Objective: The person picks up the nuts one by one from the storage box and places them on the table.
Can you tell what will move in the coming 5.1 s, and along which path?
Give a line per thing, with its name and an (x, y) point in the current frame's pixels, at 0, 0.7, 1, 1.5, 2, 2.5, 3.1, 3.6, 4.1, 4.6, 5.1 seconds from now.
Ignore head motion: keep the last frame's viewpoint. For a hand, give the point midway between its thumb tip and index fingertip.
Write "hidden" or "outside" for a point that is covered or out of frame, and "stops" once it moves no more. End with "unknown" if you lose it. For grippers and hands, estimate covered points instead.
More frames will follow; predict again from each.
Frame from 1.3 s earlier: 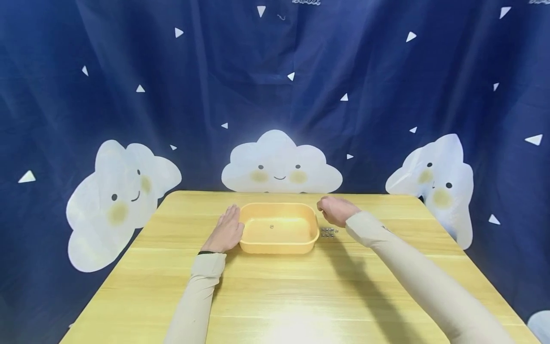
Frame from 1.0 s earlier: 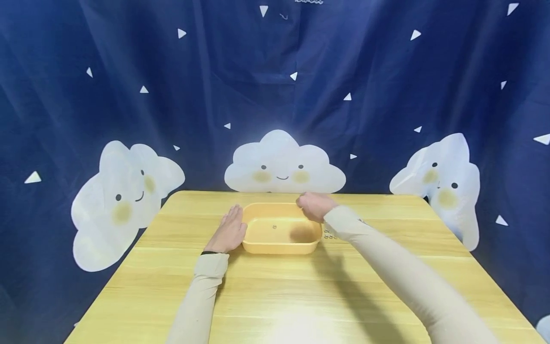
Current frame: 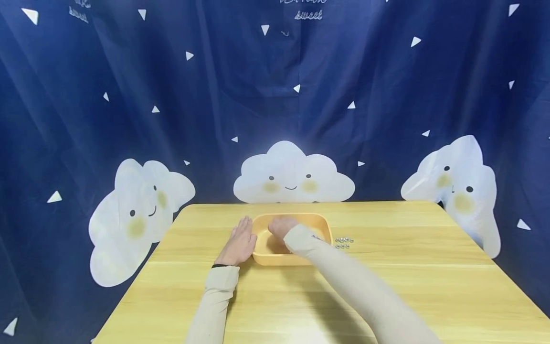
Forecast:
right hand: (280, 235) (278, 240) (277, 240) (279, 239) (278, 241) (276, 241) (281, 240) (289, 240) (299, 238) (309, 236) unknown

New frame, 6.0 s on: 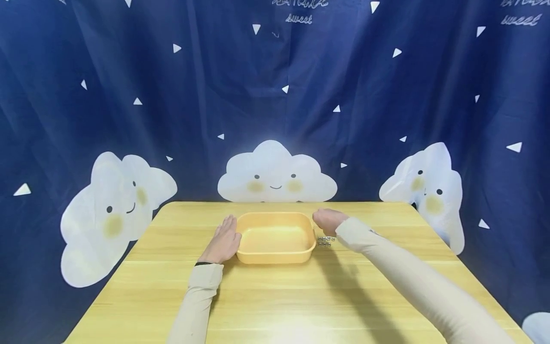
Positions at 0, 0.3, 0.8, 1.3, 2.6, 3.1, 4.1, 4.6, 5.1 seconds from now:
right hand: (324, 229) (337, 232) (343, 242) (341, 244) (339, 246) (343, 245) (342, 244) (340, 246) (338, 247)

